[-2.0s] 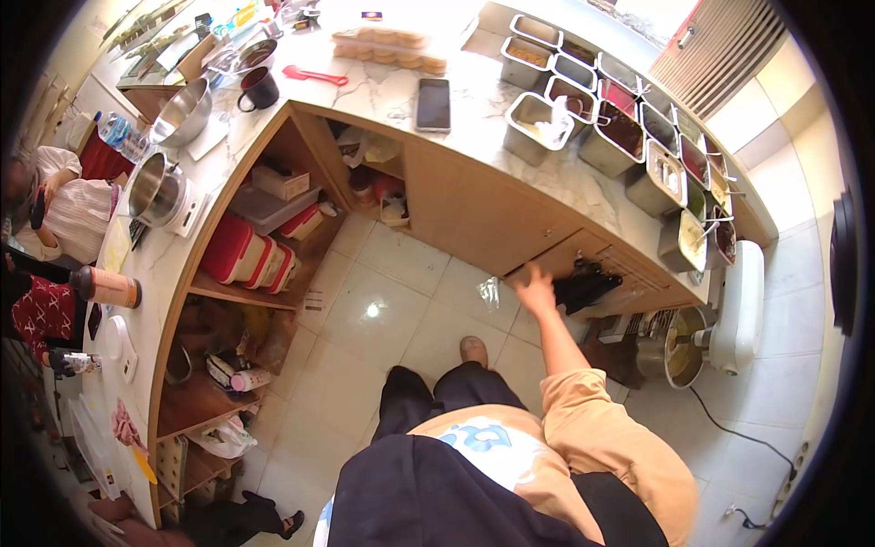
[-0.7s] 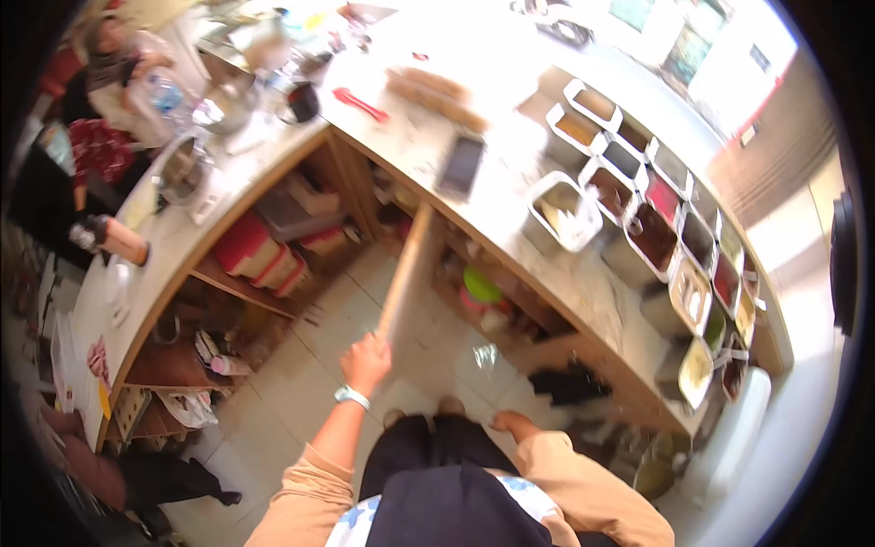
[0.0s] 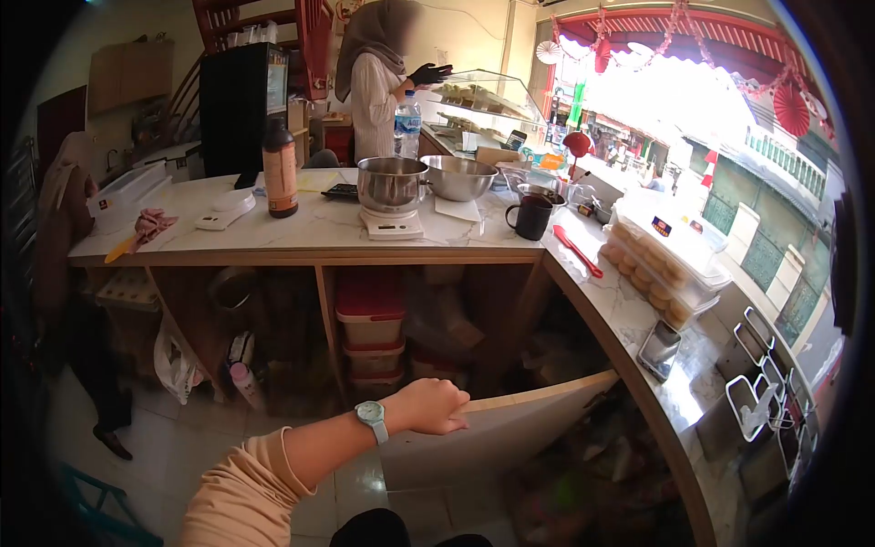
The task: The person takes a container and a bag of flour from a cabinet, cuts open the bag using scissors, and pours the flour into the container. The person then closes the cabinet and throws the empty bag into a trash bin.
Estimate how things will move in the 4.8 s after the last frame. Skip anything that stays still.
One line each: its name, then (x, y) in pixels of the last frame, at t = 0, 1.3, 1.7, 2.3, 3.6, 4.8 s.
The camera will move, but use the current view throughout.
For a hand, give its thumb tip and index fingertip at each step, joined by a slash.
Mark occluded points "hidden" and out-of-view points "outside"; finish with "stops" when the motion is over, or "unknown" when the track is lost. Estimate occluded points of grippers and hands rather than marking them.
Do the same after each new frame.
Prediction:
wooden cabinet door: (492, 438) (479, 427) (476, 420) (479, 416) (519, 440) hidden
translucent plastic container: (552, 506) (552, 506) (552, 498) (544, 507) (623, 280) (611, 255)
round green lid: (576, 488) (576, 488) (579, 484) (569, 497) (643, 239) (625, 214)
left hand: (472, 424)/(451, 408) (481, 437)/(446, 409) (479, 431)/(447, 402) (471, 417)/(445, 399) (482, 418)/(445, 413) (184, 545)/outside
right hand: (558, 508)/(571, 500) (563, 510)/(569, 502) (581, 504)/(581, 503) (572, 522)/(572, 521) (667, 259)/(663, 269) (37, 237)/(44, 227)

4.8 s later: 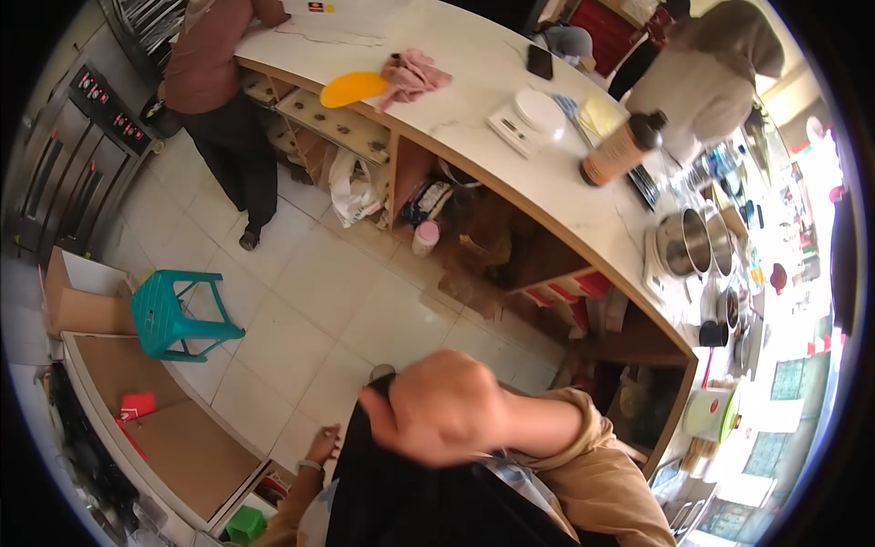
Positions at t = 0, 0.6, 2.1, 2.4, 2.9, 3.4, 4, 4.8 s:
blue and yellow flour bag: (427, 202) (427, 202) hidden (420, 195) (415, 311) (581, 419) (682, 337) (647, 212)
left hand: (341, 426)/(337, 431) (379, 396)/(351, 401) (378, 385)/(361, 390) (379, 372)/(361, 372) (397, 346)/(376, 330) (526, 419)/(527, 414) (691, 294)/(701, 295) (668, 167)/(666, 162)
right hand: (370, 395)/(424, 417) (410, 241)/(416, 220) (445, 173)/(446, 170) (433, 185)/(431, 192) (445, 299)/(434, 304) (604, 424)/(591, 430) (731, 344)/(720, 356) (740, 304)/(719, 289)

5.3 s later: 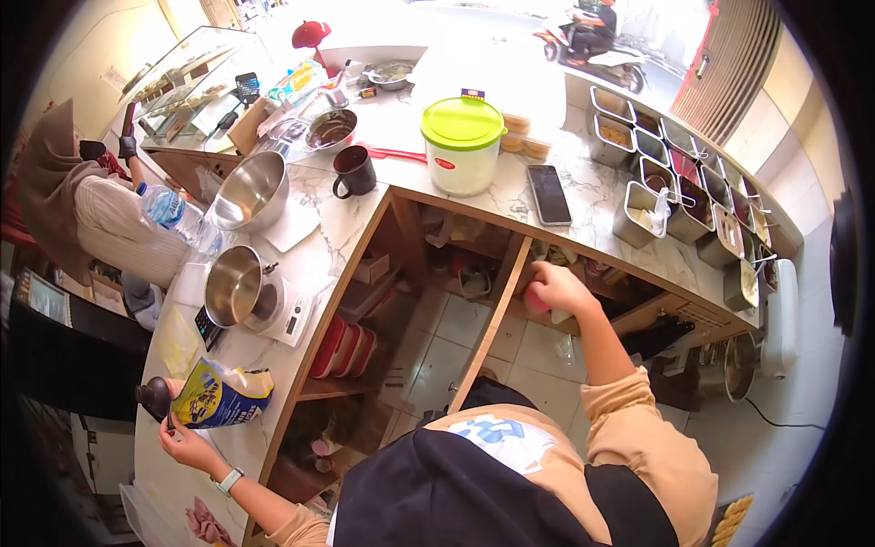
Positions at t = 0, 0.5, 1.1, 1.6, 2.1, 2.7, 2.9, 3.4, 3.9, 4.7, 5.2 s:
translucent plastic container: (462, 155) (462, 155) (462, 155) (453, 147) (441, 149) (431, 155) (436, 155) (450, 166) (425, 137) stops
round green lid: (462, 122) (462, 122) (462, 122) (444, 116) (436, 117) (429, 125) (431, 126) (424, 106) (502, 179) (506, 179) (509, 179)
left hand: (171, 415)/(165, 418) (179, 406)/(170, 396) (178, 409)/(170, 400) (178, 409)/(171, 402) (190, 412)/(169, 403) (445, 187)/(380, 156) (457, 162)/(389, 130) (460, 155)/(403, 127) (445, 152)/(383, 131) (393, 331)/(392, 317) (263, 450)/(273, 427)
right hand: (537, 278)/(539, 253) (514, 155)/(526, 172) (471, 124)/(479, 122) (469, 117)/(483, 118) (448, 116)/(464, 115) (438, 123)/(456, 120) (441, 124)/(459, 121) (448, 83)/(460, 71) (502, 209)/(494, 199) (347, 69)/(338, 84) (76, 112)/(71, 150)

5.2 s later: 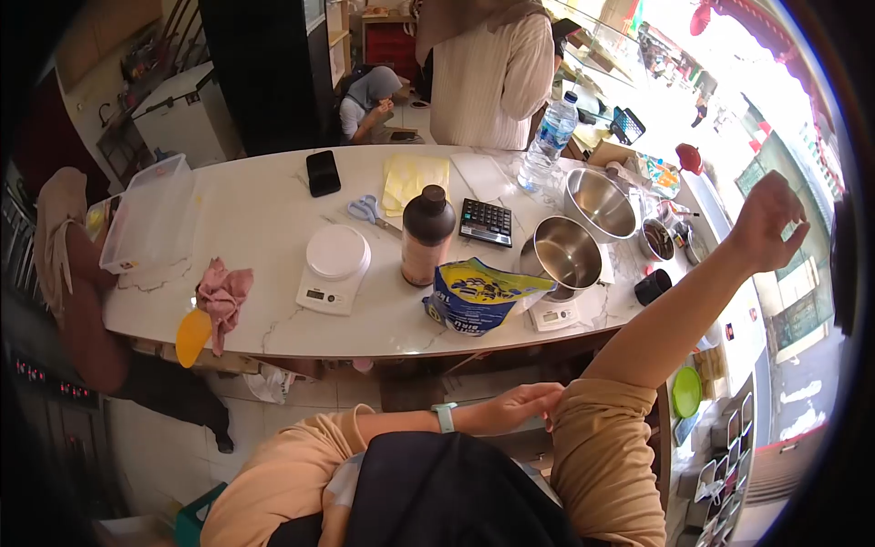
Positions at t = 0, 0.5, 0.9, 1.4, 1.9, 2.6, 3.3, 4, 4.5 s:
blue and yellow flour bag: (479, 297) (479, 297) (479, 297) (479, 297) (479, 297) (482, 303) (471, 304) (465, 304) (460, 298)
scissors with light blue handles: (372, 213) (372, 213) (359, 196) (488, 289) (610, 362) (594, 331) (532, 290) (506, 290) (547, 296)
left hand: (550, 404)/(571, 397) (355, 211)/(350, 213) (340, 201)/(340, 199) (472, 343)/(473, 334) (608, 407)/(602, 404) (551, 289)/(544, 277) (537, 278)/(533, 272) (513, 236)/(508, 231) (452, 205)/(450, 200)
right hand: (803, 225)/(791, 225) (504, 428)/(514, 423) (559, 430)/(564, 427) (571, 386)/(583, 366) (596, 394)/(608, 381) (598, 362)/(624, 333) (549, 324)/(570, 285) (511, 327)/(542, 291) (548, 334)/(585, 312)

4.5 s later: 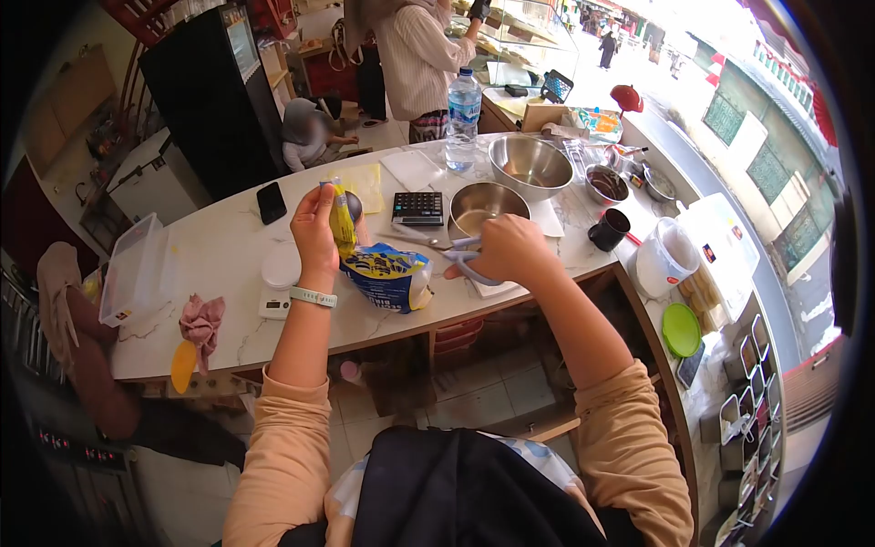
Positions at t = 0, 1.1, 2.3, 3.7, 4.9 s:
blue and yellow flour bag: (386, 276) (389, 282) (397, 288) (665, 287) (715, 241)
scissors with light blue handles: (444, 249) (444, 275) stops
left hand: (328, 188)/(331, 186) (329, 250)/(319, 243) (345, 255)/(345, 256) (719, 243)/(716, 245) (691, 189)/(686, 192)
right hand: (446, 282)/(492, 256) (397, 311)/(422, 284) (417, 317)/(399, 321) (683, 349)/(660, 323) (755, 264)/(757, 271)

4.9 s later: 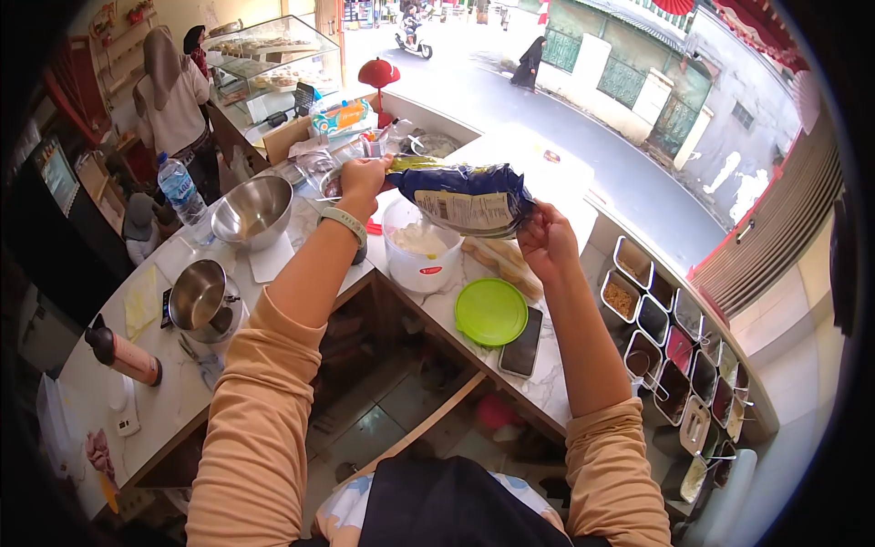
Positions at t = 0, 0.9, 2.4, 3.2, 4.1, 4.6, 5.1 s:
blue and yellow flour bag: (462, 198) (437, 188) (432, 166) (425, 173) (426, 175) (413, 194) (423, 186)
left hand: (390, 153)/(389, 160) (374, 202)/(378, 207) (373, 194)/(381, 186) (365, 209)/(369, 206) (369, 219)/(377, 214) (373, 245)/(377, 240) (404, 158)/(401, 172)
right hand: (538, 200)/(541, 211) (492, 137)/(493, 143) (478, 101)/(476, 109) (467, 108)/(466, 117) (468, 105)/(465, 116) (434, 118)/(432, 131) (432, 118)/(432, 130)

